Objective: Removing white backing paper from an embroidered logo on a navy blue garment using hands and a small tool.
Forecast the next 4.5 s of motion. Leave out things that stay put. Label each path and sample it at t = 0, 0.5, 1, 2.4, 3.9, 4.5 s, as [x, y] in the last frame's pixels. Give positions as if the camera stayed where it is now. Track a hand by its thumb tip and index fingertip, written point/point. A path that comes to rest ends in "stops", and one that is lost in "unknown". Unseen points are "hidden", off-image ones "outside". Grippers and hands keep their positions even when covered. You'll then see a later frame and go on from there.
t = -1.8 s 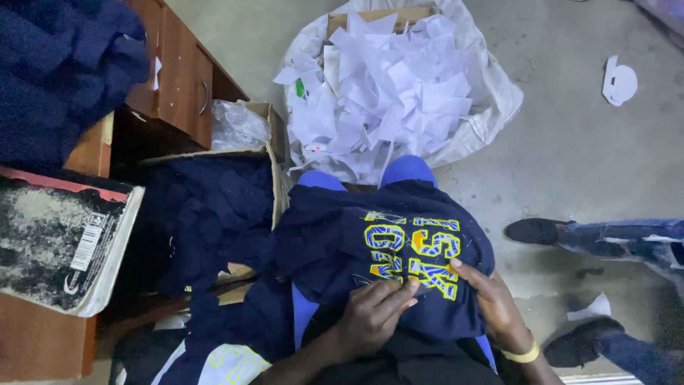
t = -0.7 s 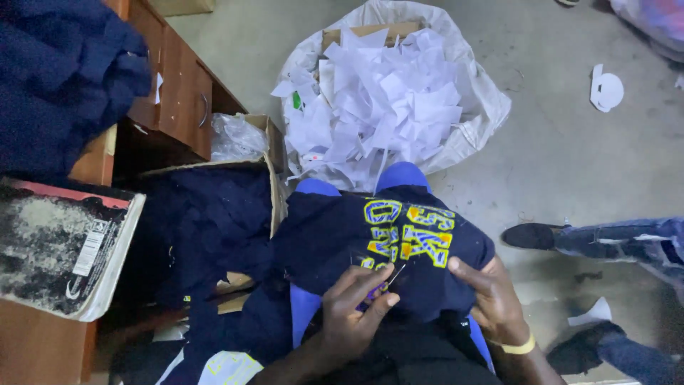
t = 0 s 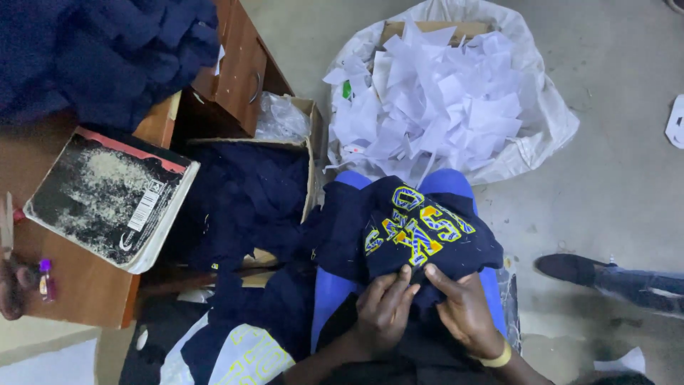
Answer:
navy garment with yellow and blue embroidered letters: [408, 233] [409, 233] [409, 236] [421, 253] [412, 255] [422, 255]
small purple-handled thread snips: [411, 278] [412, 281] [413, 282] [440, 281] [457, 299] [443, 262]
left hand: [415, 284]/[406, 269] [414, 285]/[411, 273] [417, 287]/[412, 272] [436, 289]/[448, 283] [456, 308]/[464, 293] [444, 272]/[451, 260]
right hand: [426, 264]/[431, 232] [431, 273]/[438, 241] [430, 277]/[444, 242] [471, 271]/[474, 244] [482, 238]/[467, 229] [478, 267]/[475, 236]

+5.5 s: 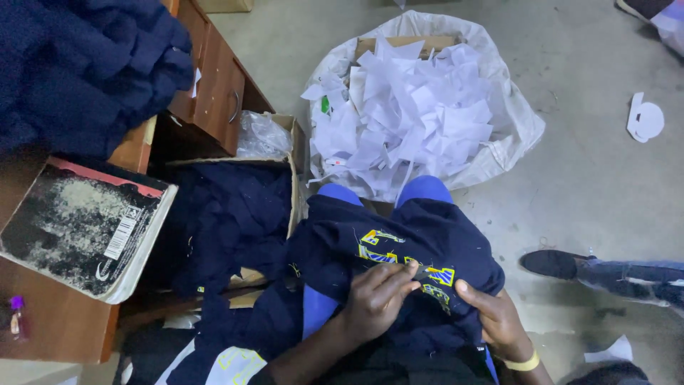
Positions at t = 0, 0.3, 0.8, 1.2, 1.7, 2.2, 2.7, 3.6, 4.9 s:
navy garment with yellow and blue embroidered letters: [398, 267] [398, 267] [401, 260] [396, 252] stops
small purple-handled thread snips: [410, 272] [404, 269] [358, 241] [418, 314] [394, 266] [423, 299] [403, 296] [387, 289] [390, 293]
left hand: [416, 281]/[414, 264] [409, 278]/[405, 259] [368, 239]/[366, 221] [429, 328]/[441, 307] [388, 262]/[402, 246] [431, 314]/[441, 293] [413, 305]/[412, 286] [391, 294]/[388, 278] [401, 295]/[393, 274]
right hand: [458, 280]/[443, 256] [467, 277]/[451, 257] [487, 273]/[473, 243] [471, 253]/[455, 250] [408, 314]/[412, 276] [473, 275]/[448, 267] [462, 302]/[448, 286] [453, 311]/[448, 295] [440, 309]/[443, 278]

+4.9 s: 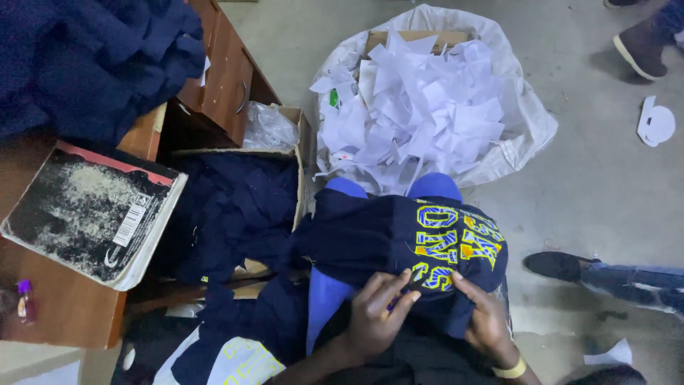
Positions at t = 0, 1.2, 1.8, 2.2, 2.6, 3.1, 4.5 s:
left hand: [415, 294]/[408, 272] [398, 291]/[392, 274] [397, 287]/[392, 271] [400, 289]/[393, 272] [403, 294]/[404, 281] [413, 301]/[406, 282] [402, 291]/[391, 276]
right hand: [449, 309]/[454, 278] [425, 310]/[446, 265] [448, 272]/[435, 261] [432, 309]/[450, 272] [449, 298]/[450, 272] [436, 310]/[446, 271] [429, 306]/[439, 281]

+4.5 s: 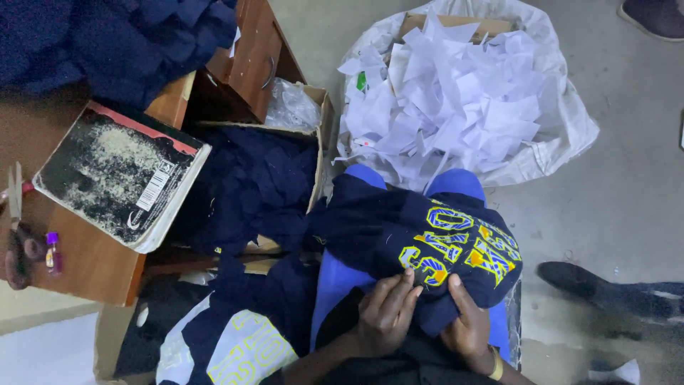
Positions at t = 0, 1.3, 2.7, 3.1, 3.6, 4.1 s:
navy garment with yellow and blue embroidered letters: [419, 244] [425, 242] [431, 252] [437, 253] [435, 260] [436, 260]
small purple-handled thread snips: [414, 281] [420, 286] [436, 293] [443, 287] [441, 292] [438, 291]
left hand: [418, 287]/[409, 272] [424, 293]/[416, 276] [432, 304]/[437, 286] [437, 293]/[447, 278] [433, 294]/[447, 285] [428, 292]/[443, 289]
right hand: [441, 304]/[455, 281] [448, 306]/[459, 280] [472, 274]/[476, 243] [477, 290]/[477, 260] [470, 296]/[466, 265] [471, 294]/[473, 263]

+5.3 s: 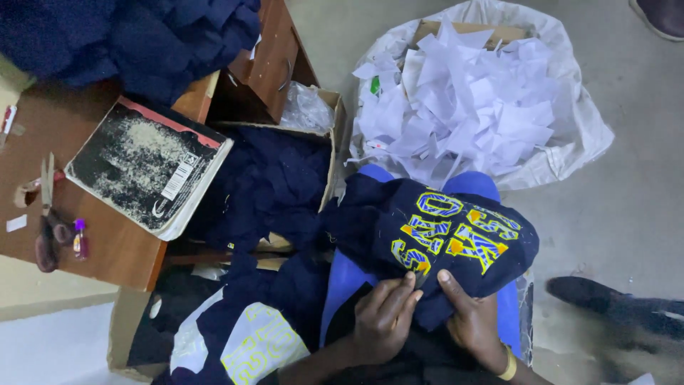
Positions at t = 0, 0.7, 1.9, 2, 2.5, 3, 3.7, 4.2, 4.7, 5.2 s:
navy garment with yellow and blue embroidered letters: [430, 237] [430, 245] [435, 246] [435, 246] [436, 249] [435, 250] [437, 247] [434, 246] [432, 250] [434, 254]
small purple-handled thread snips: [416, 282] [415, 277] [431, 290] [432, 287] [432, 286] [425, 289] [434, 288] [433, 281] stops
left hand: [419, 291]/[412, 276] [417, 286]/[410, 267] [437, 299]/[432, 278] [436, 296]/[432, 276] [431, 295]/[430, 280] [424, 298]/[422, 281] [434, 297]/[431, 280] [432, 288]/[430, 275] [430, 288]/[426, 271] [426, 296]/[429, 278]
right hand: [440, 280]/[445, 259] [446, 314]/[456, 283] [466, 314]/[460, 290] [459, 315]/[458, 290] [454, 317]/[453, 293] [464, 325]/[463, 300] [461, 316]/[458, 293] [467, 317]/[447, 292] [459, 320]/[445, 301] [450, 313]/[457, 280]

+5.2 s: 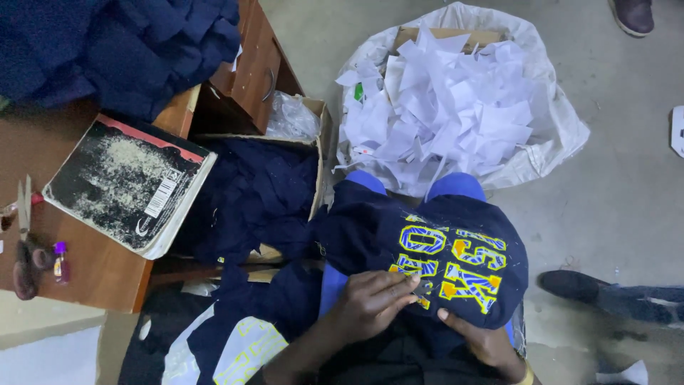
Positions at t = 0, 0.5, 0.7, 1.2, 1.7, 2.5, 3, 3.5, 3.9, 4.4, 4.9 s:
small purple-handled thread snips: [418, 287] [419, 289] [433, 301] [428, 297] [431, 291] [433, 295] [434, 292] [430, 286] stops
left hand: [416, 299]/[417, 281] [415, 300]/[419, 287] [429, 313]/[435, 299] [428, 306]/[426, 289] [431, 300]/[429, 283] [432, 304]/[432, 284] [425, 303]/[434, 290] [425, 294]/[429, 280] [428, 299]/[430, 285] [425, 294]/[427, 280] [426, 296]/[427, 281]
right hand: [442, 314]/[448, 281] [453, 318]/[463, 280] [484, 304]/[464, 272] [469, 319]/[470, 290] [465, 317]/[462, 294] [456, 321]/[456, 297] [463, 326]/[458, 302] stops

